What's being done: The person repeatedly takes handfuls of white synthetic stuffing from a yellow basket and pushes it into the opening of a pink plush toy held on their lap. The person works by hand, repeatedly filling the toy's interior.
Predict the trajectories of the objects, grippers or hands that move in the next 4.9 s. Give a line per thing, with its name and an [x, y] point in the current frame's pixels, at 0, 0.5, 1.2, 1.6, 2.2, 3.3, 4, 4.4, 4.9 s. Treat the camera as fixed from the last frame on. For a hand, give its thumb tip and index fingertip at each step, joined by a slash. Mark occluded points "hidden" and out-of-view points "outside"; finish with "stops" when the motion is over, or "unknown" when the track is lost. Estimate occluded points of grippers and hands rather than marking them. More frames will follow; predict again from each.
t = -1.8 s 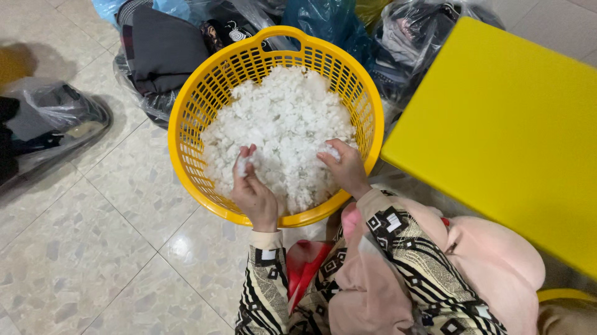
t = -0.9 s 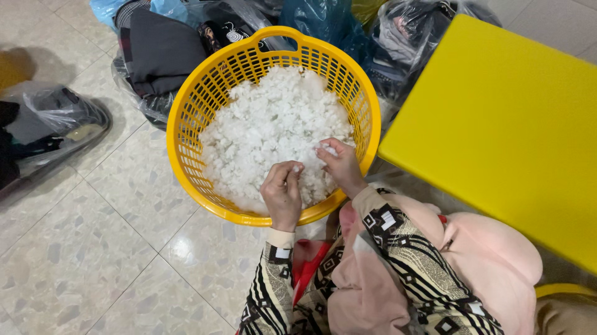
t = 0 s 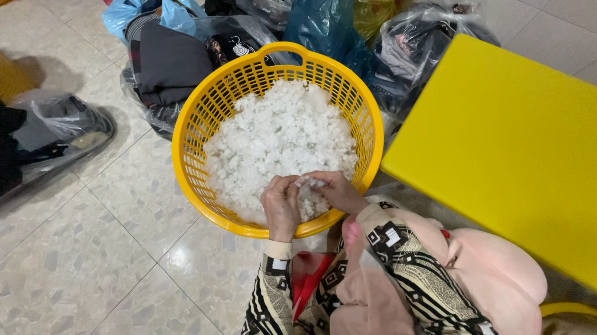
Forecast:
pink plush toy: [446, 279] [446, 279] [446, 279] [446, 279] [446, 279] [446, 279] [443, 315] [446, 317] [433, 306]
clump of white stuffing: [307, 186] [334, 161] [309, 185] [276, 179] hidden hidden hidden hidden hidden
left hand: [294, 184]/[298, 178] [262, 184]/[266, 173] [298, 178]/[297, 175] [267, 173]/[262, 167] [289, 176]/[252, 154] [303, 184]/[284, 163] [403, 279]/[407, 259] [406, 263]/[404, 255] outside/[437, 278]
right hand: [312, 189]/[299, 178] [327, 164]/[328, 157] [312, 189]/[312, 146] [331, 177]/[327, 139] [327, 175]/[312, 148] [348, 176]/[334, 140] outside/[450, 325] outside/[457, 311] outside/[428, 308]

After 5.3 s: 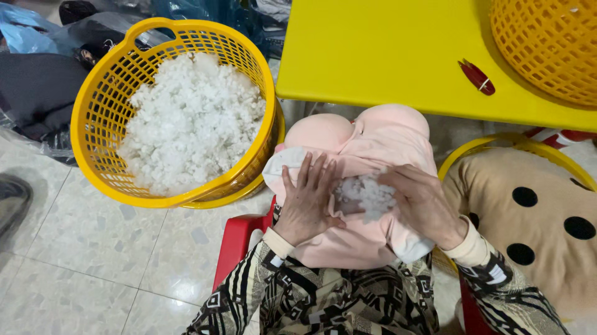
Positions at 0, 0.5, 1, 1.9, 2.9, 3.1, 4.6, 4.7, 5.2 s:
pink plush toy: [354, 186] [352, 189] [347, 171] stops
clump of white stuffing: [369, 194] [413, 170] [229, 91] [200, 142] [189, 152] [197, 150] [203, 157] [204, 157] [213, 143]
left hand: [343, 229]/[329, 160] [336, 225]/[319, 151] [176, 135]/[207, 101] [208, 137]/[206, 129] [191, 143]/[191, 141] [193, 138]/[197, 132] [190, 149]/[198, 146] [189, 149]/[198, 145] [203, 140]/[214, 131]
right hand: [399, 192]/[382, 178] [422, 161]/[419, 148] [232, 87]/[224, 79] [215, 138]/[206, 134] [228, 106]/[216, 61] [208, 134]/[189, 99] [232, 109]/[213, 58] [230, 111]/[209, 60] [209, 141]/[198, 132]

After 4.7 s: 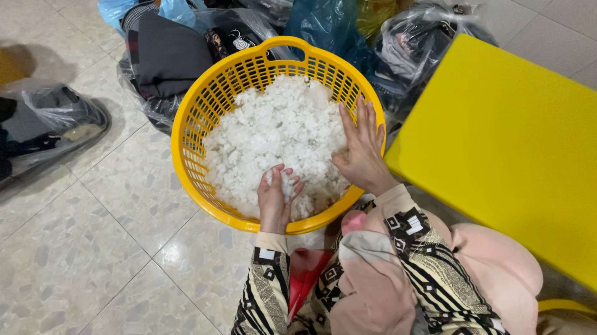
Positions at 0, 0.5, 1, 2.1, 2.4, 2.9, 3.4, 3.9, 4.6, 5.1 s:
pink plush toy: [438, 279] [438, 279] [438, 279] [438, 279] [438, 279] [438, 279] [441, 284] [445, 285] [442, 290] [453, 308]
clump of white stuffing: [283, 181] [302, 176] [298, 173] hidden hidden hidden hidden hidden hidden hidden
clump of white stuffing: hidden hidden hidden hidden hidden hidden hidden hidden outside [557, 305]
left hand: [274, 169]/[281, 167] [291, 167]/[302, 160] [277, 166]/[276, 159] [306, 174]/[279, 150] [303, 172]/[275, 149] [314, 169]/[292, 145] [392, 295]/[407, 246] [379, 300]/[403, 236] [376, 302]/[402, 236] [418, 239]/[428, 211]
right hand: [335, 157]/[343, 104] [303, 178]/[297, 165] [321, 169]/[323, 167] [339, 168]/[328, 148] [350, 168]/[348, 127] [399, 199]/[390, 162] [485, 323]/[478, 299] [410, 283]/[425, 262] outside outside

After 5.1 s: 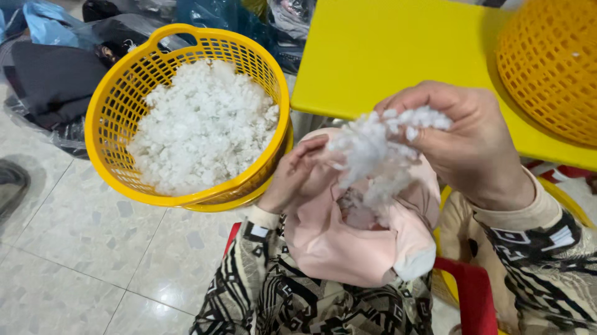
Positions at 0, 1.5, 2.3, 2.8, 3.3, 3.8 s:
pink plush toy: [362, 205] [346, 189] stops
clump of white stuffing: [378, 147] [219, 152] [201, 159] [201, 165] [203, 158] [220, 158]
left hand: [314, 159]/[324, 137] [199, 156]/[209, 146] [192, 148]/[202, 155] [181, 158]/[193, 158] [191, 151]/[190, 142] [204, 149]/[214, 159]
right hand: [400, 133]/[390, 117] [222, 153]/[211, 132] [244, 106]/[242, 103] [246, 126]/[243, 81] [221, 152]/[207, 114] [222, 145]/[216, 142]

